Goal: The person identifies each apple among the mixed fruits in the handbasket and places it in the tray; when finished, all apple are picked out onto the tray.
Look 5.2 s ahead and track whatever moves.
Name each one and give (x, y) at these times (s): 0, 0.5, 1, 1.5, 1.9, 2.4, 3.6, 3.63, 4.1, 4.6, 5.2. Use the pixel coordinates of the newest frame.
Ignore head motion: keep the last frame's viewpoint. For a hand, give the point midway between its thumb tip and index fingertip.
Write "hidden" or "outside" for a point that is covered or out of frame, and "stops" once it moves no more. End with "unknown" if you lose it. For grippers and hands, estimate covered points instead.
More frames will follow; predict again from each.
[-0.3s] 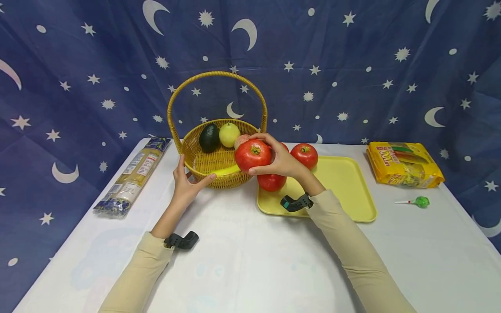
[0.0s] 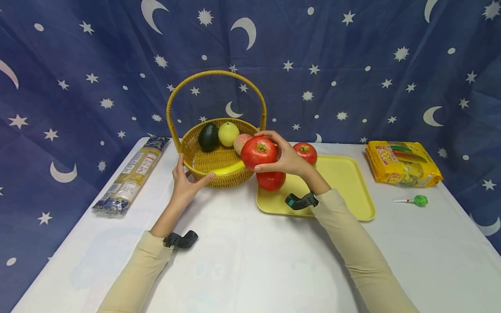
red apple: (259, 154) (269, 153) (277, 154) (284, 155) (291, 158) (299, 160) (304, 163) (303, 163) (304, 164) (303, 168) (303, 173)
right hand: (254, 151) (265, 149) (274, 151) (280, 152) (287, 155) (295, 157) (300, 159) (300, 160) (301, 160) (299, 164) (298, 167)

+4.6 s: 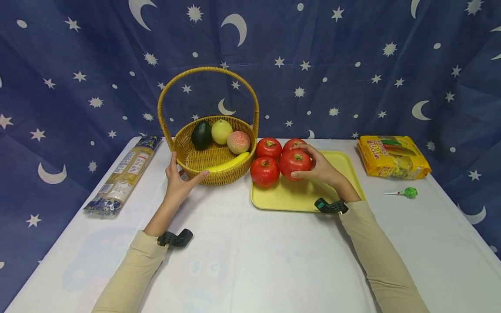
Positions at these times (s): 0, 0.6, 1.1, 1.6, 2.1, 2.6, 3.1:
red apple: (296, 164) (296, 169) (295, 176) (296, 178) (299, 180) (298, 180) hidden
right hand: (292, 160) (291, 164) (290, 172) (291, 175) (301, 174) (302, 177) unknown

